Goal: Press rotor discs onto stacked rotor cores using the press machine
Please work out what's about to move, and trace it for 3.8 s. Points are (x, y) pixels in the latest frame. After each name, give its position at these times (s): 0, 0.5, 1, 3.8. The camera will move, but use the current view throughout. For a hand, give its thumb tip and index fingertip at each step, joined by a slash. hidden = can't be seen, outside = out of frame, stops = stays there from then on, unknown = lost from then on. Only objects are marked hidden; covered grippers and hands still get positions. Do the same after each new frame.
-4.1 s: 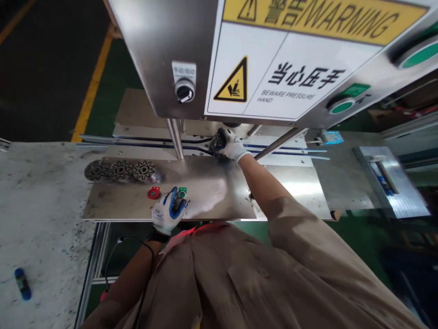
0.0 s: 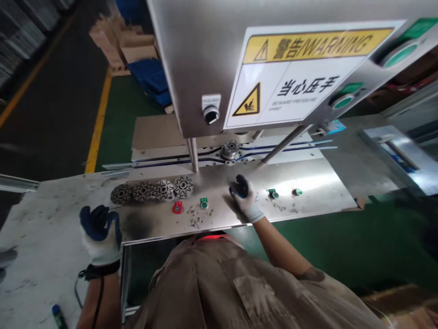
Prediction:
round laminated rotor core: (231, 149) (236, 146) outside hidden
left hand: (119, 219)/(89, 209) (164, 256)/(137, 252) outside (181, 254)/(169, 233)
right hand: (232, 189)/(239, 176) (225, 153)/(236, 141) outside unknown

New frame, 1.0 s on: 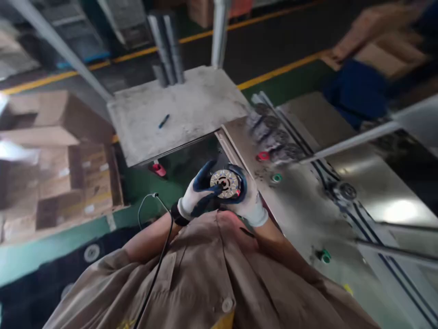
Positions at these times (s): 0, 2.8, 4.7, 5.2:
left hand: (225, 186)/(217, 158) (250, 159)/(252, 147) unknown

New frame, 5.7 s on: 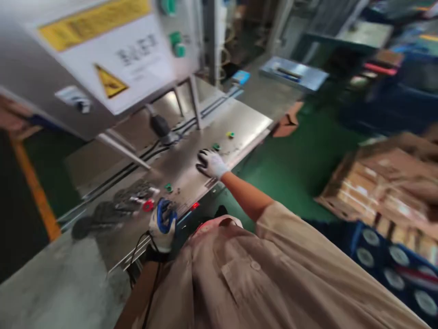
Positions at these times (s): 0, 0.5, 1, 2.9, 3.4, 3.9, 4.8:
round laminated rotor core: (168, 138) (161, 134) (152, 166) outside outside hidden hidden
round laminated rotor core: (142, 193) (142, 193) (142, 193) (142, 193) (142, 193) (142, 193) (171, 177)
right hand: (194, 166)/(195, 156) (163, 148)/(167, 130) (161, 183)/(147, 161) unknown

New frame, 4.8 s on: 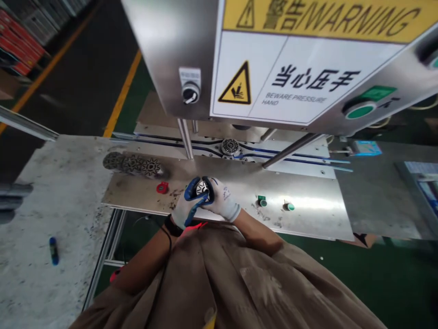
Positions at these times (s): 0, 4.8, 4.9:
round laminated rotor core: (201, 190) (221, 144) (221, 144)
left hand: (205, 195)/(199, 177) (106, 176)/(88, 158) (113, 177)/(95, 161)
right hand: (197, 202)/(201, 179) (186, 192)/(198, 179) (201, 191)/(214, 180)

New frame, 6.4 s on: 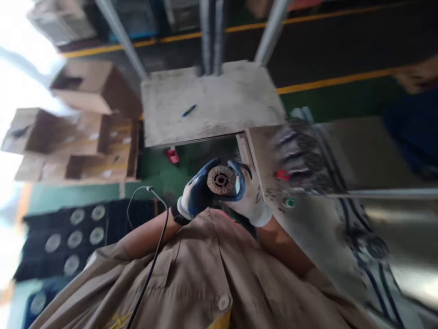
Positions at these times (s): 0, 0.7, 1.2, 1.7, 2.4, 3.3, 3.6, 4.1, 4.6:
round laminated rotor core: (221, 181) (66, 256) (20, 284) (2, 295) hidden hidden hidden hidden hidden
round laminated rotor core: (316, 181) hidden hidden hidden hidden (387, 240) (384, 236) (376, 237) (376, 237)
left hand: (207, 169)/(215, 161) (101, 232)/(96, 235) (49, 260)/(40, 273) (136, 204)/(131, 191) (249, 169)/(252, 156) (284, 192)/(291, 186) (287, 197)/(298, 194) (273, 206)/(291, 204) (277, 201)/(293, 202)
right hand: (215, 192)/(224, 163) (150, 223)/(157, 211) unknown

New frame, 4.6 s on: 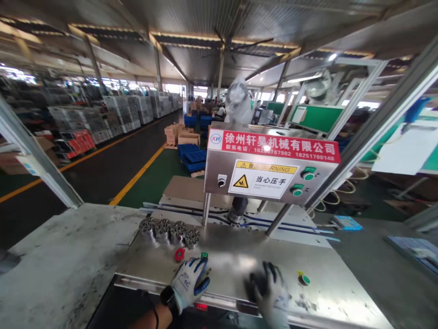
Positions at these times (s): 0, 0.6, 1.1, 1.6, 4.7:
left hand: (205, 275)/(208, 259) (159, 273)/(164, 263) (154, 263)/(157, 253) (169, 276)/(162, 265) outside
right hand: (253, 272)/(259, 262) (235, 266)/(239, 258) (231, 260)/(241, 247) (230, 212)/(241, 206) outside/(184, 300)

